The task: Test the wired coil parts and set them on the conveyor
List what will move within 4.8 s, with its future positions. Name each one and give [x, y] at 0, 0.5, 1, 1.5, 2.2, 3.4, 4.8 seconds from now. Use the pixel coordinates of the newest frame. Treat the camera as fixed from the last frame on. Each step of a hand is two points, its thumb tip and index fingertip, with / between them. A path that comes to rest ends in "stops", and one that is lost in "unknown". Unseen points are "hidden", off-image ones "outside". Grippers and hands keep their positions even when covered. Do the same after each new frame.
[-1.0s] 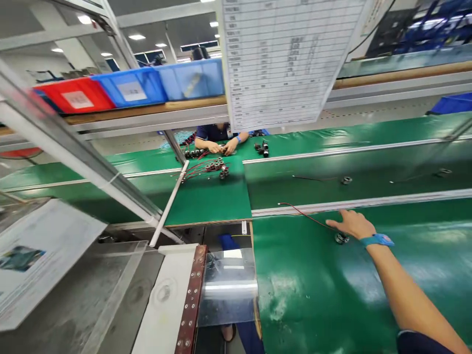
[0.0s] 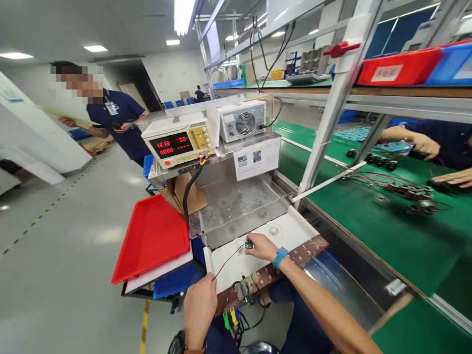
metal coil part with red-black wire: [249, 243] [238, 246] [240, 247] [241, 248] [240, 248] [240, 249] [412, 211]
left hand: [213, 278]/[216, 285] [206, 293]/[212, 292] [244, 262]/[248, 273] [254, 290]/[259, 298] [252, 258]/[251, 263] [250, 263]/[251, 270] [242, 251]/[237, 247]
right hand: [246, 252]/[247, 244] [233, 252]/[240, 243] [236, 252]/[239, 244] [238, 253]/[240, 244] [238, 251]/[240, 244] [238, 252]/[239, 244] [309, 209]/[305, 213]

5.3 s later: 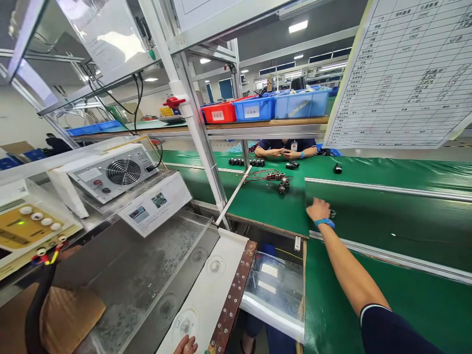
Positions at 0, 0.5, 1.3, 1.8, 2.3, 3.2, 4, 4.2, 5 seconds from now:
metal coil part with red-black wire: [331, 213] [307, 209] [169, 338] [165, 349] [164, 349] [173, 338] [174, 338] [175, 337] [173, 343]
right hand: [309, 208]/[310, 201] [303, 208]/[308, 202] [176, 344]/[180, 328] [180, 347]/[182, 329] [182, 342]/[181, 328] [183, 342]/[182, 326] [182, 342]/[182, 325] [182, 343]/[182, 326] [182, 344]/[180, 330]

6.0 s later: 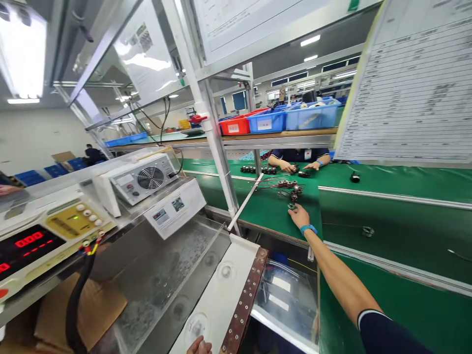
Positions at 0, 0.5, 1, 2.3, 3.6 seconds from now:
metal coil part with red-black wire: [367, 232] hidden hidden [183, 341] [191, 332]

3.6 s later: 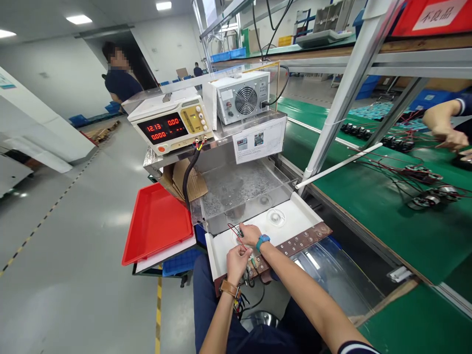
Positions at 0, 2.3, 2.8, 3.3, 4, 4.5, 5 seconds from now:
metal coil part with red-black wire: [240, 232] [436, 207] hidden hidden hidden hidden hidden
metal coil part with red-black wire: hidden outside outside outside [250, 248] [242, 230] [239, 234]
right hand: [239, 238]/[241, 230] [414, 206]/[433, 204] unknown

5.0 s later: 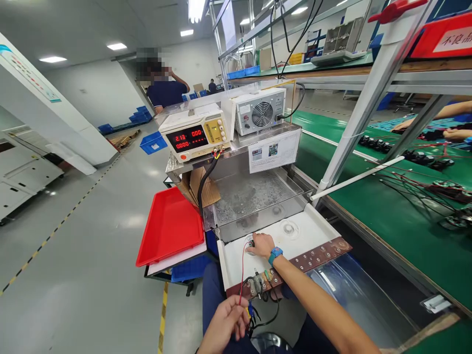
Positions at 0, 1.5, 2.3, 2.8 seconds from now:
left hand: [245, 300]/[247, 307] [266, 263]/[266, 262] stops

